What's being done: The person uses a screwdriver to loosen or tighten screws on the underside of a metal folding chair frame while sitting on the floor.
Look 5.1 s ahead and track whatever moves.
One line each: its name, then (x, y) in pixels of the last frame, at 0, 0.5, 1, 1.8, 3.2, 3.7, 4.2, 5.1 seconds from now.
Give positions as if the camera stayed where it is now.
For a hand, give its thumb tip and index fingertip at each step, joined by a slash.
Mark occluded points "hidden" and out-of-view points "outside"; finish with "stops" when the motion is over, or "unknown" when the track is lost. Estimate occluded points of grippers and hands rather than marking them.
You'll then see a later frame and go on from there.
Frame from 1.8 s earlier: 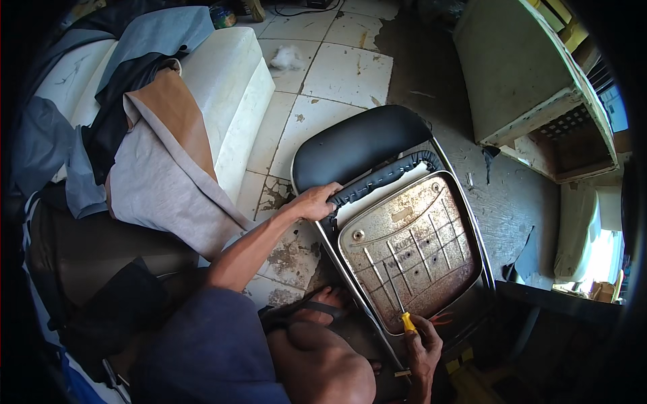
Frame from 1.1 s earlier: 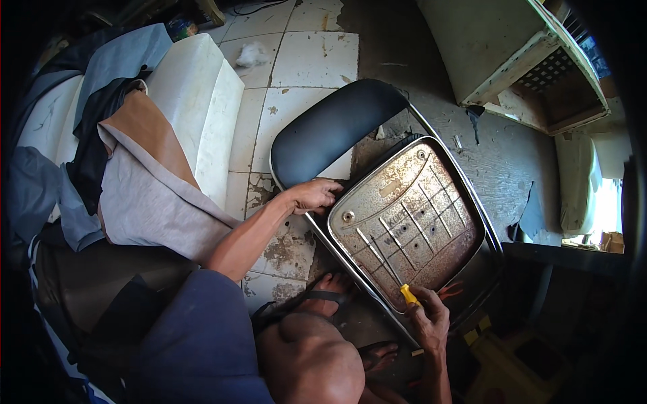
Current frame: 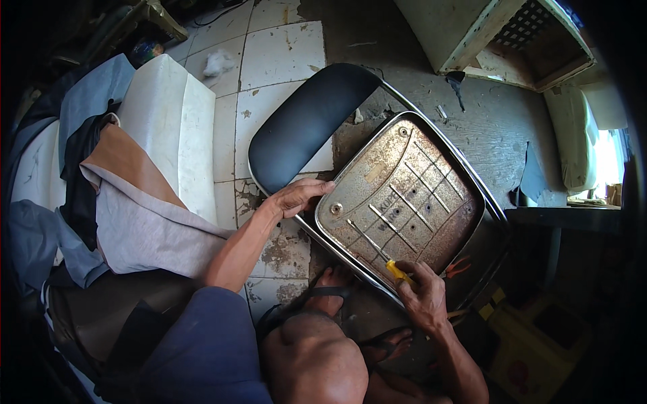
yellow-handled screwdriver: (387, 263) (376, 250) (369, 245) (337, 218) (349, 229) (354, 221) (346, 221) (340, 228)
black padded seat cushion: (352, 159) (363, 151) (365, 154) (373, 152) (373, 149) (378, 148) (372, 147) hidden
left hand: (331, 187)/(337, 193) (347, 186)/(335, 195) (348, 188)/(333, 190) (353, 191)/(344, 196) stops
right hand: (403, 283)/(403, 266) (390, 272)/(390, 253) (380, 267)/(380, 249) (343, 240)/(348, 232) (362, 239)/(371, 227) (362, 232)/(374, 235) (353, 236)/(367, 233) (355, 251)/(359, 238)

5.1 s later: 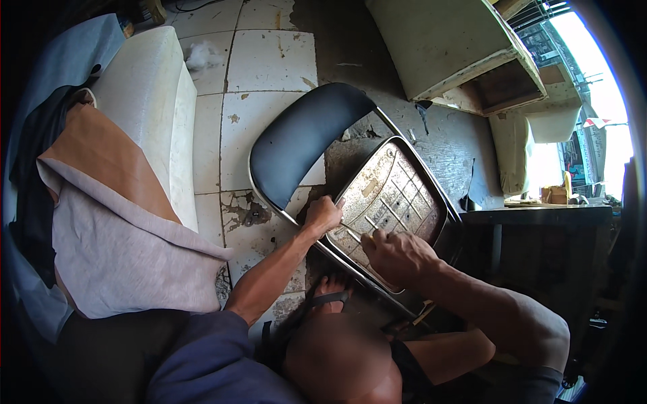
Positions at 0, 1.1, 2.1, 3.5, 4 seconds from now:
right hand: (378, 255)/(379, 244) (377, 250)/(378, 238) (377, 241)/(383, 240) (371, 245)/(375, 248) (376, 259)/(375, 244)

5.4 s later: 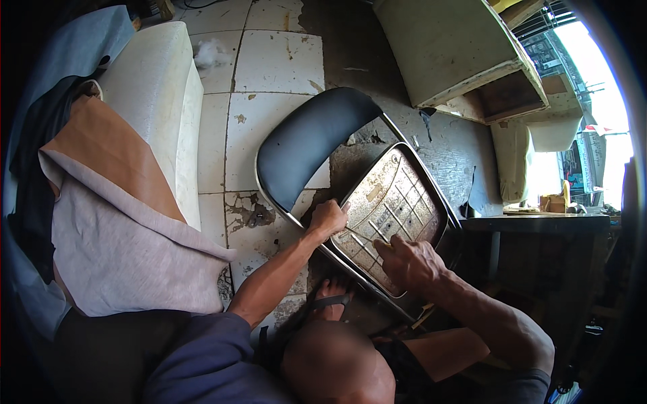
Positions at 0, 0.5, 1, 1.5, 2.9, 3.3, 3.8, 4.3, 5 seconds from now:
yellow-handled screwdriver: (373, 243) (372, 240) (367, 246) (354, 241) (374, 233) (355, 233) (362, 231) (369, 234) (357, 234)
right hand: (390, 261)/(381, 244) (387, 257)/(376, 237) (378, 249)/(375, 244) (367, 256)/(370, 244) (376, 237)/(379, 248) (372, 247)/(374, 238) (371, 249)/(377, 241) (381, 241)/(383, 237) (371, 248)/(373, 246)

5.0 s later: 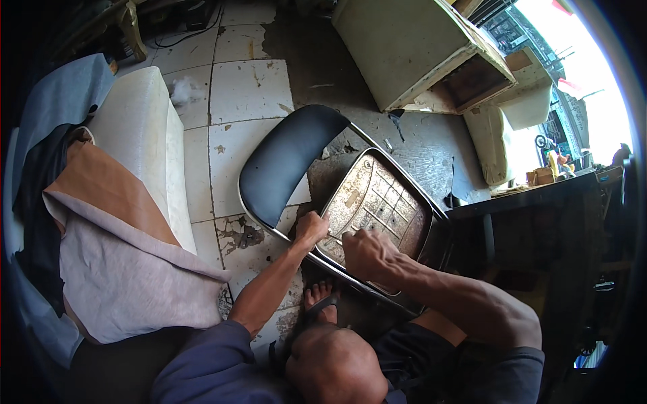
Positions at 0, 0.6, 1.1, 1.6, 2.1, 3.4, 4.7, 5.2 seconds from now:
yellow-handled screwdriver: (340, 240) (417, 246) (424, 262) (418, 273) (419, 271) (448, 286) hidden hidden
left hand: (330, 212)/(318, 221) (317, 220)/(307, 222) (293, 207)/(294, 207) (306, 213)/(295, 217) (317, 220)/(305, 215) (344, 226)/(347, 218) (289, 203)/(288, 205) (287, 198)/(286, 201)
right hand: (354, 251)/(357, 249) (428, 252)/(423, 247) (431, 275)/(428, 265) (424, 285)/(420, 277) (424, 284)/(421, 276) (446, 291)/(450, 292) (447, 284)/(456, 280) (461, 281)/(469, 277)

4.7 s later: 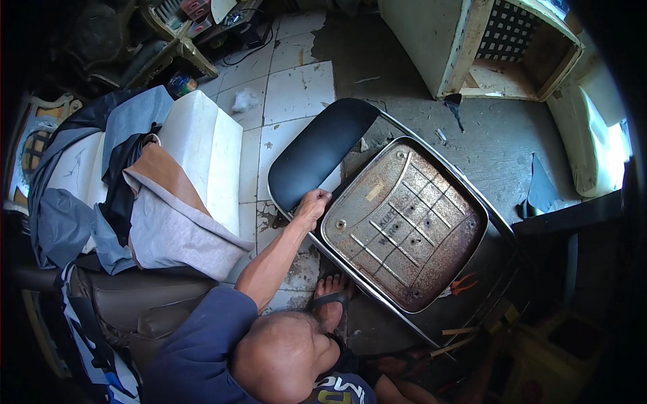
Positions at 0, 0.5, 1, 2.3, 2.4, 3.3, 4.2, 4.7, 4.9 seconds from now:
yellow-handled screwdriver: hidden hidden (492, 265) (385, 239) (386, 239) (381, 242) (360, 225) (351, 227) (345, 226)
left hand: (329, 194)/(331, 196) (325, 188)/(326, 192) (341, 207)/(347, 210) (337, 209)/(345, 214) (339, 208)/(348, 214) (335, 207)/(344, 212) (353, 217)/(349, 213) (357, 218)/(349, 215) (358, 218)/(350, 214)
right hand: (504, 320)/(518, 318) (522, 320)/(534, 317) (486, 276)/(491, 262) (371, 247)/(374, 248) (372, 248)/(375, 248) (371, 249)/(375, 248) (352, 231)/(357, 230) (348, 239)/(354, 230) (347, 238)/(352, 231)

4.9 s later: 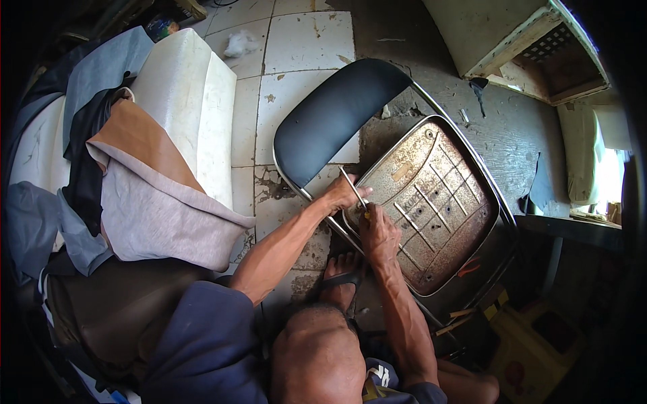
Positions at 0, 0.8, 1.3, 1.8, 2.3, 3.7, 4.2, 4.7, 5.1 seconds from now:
yellow-handled screwdriver: (362, 202) (388, 210) (392, 238) (389, 233) (377, 227) (390, 227) (386, 221) stops
left hand: (369, 191)/(357, 184) (374, 189)/(358, 181) (383, 191)/(368, 184) (383, 191)/(368, 186) (382, 190)/(367, 188) (388, 188)/(373, 191) (386, 188)/(372, 189) stops
right hand: (363, 216)/(370, 209) (378, 222)/(399, 209) (408, 256)/(406, 241) (403, 249)/(400, 237) (395, 245)/(390, 237) (398, 234)/(408, 231) (394, 238)/(405, 229) (395, 222)/(404, 223) (398, 237)/(405, 224)

